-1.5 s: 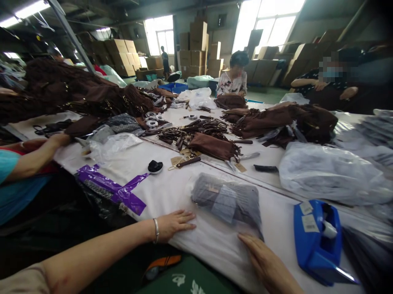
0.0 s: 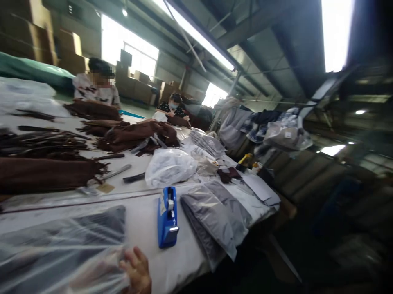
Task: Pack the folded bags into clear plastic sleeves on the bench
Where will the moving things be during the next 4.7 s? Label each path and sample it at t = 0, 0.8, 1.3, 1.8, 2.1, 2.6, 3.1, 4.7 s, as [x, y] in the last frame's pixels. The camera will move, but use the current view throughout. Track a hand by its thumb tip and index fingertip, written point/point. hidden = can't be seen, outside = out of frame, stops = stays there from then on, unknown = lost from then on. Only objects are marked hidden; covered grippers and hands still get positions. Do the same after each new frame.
dark folded bag in clear plastic sleeve: [64, 253] [36, 281] outside [49, 289] [50, 288] outside outside outside
right hand: [123, 289]/[123, 264] outside/[119, 270] [136, 288]/[116, 274] [146, 281]/[123, 277] [132, 287]/[113, 289] [115, 287]/[119, 283] [127, 279]/[129, 283] unknown

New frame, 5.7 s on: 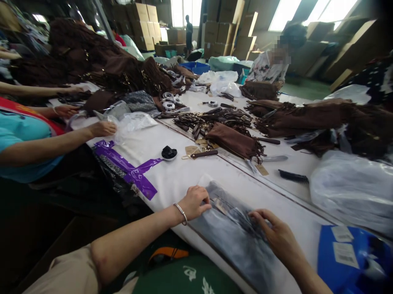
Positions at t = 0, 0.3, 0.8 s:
dark folded bag in clear plastic sleeve: [235, 231] [227, 228] [227, 225]
right hand: [254, 214]/[251, 217] [212, 204]/[217, 213] [219, 198]/[226, 189]

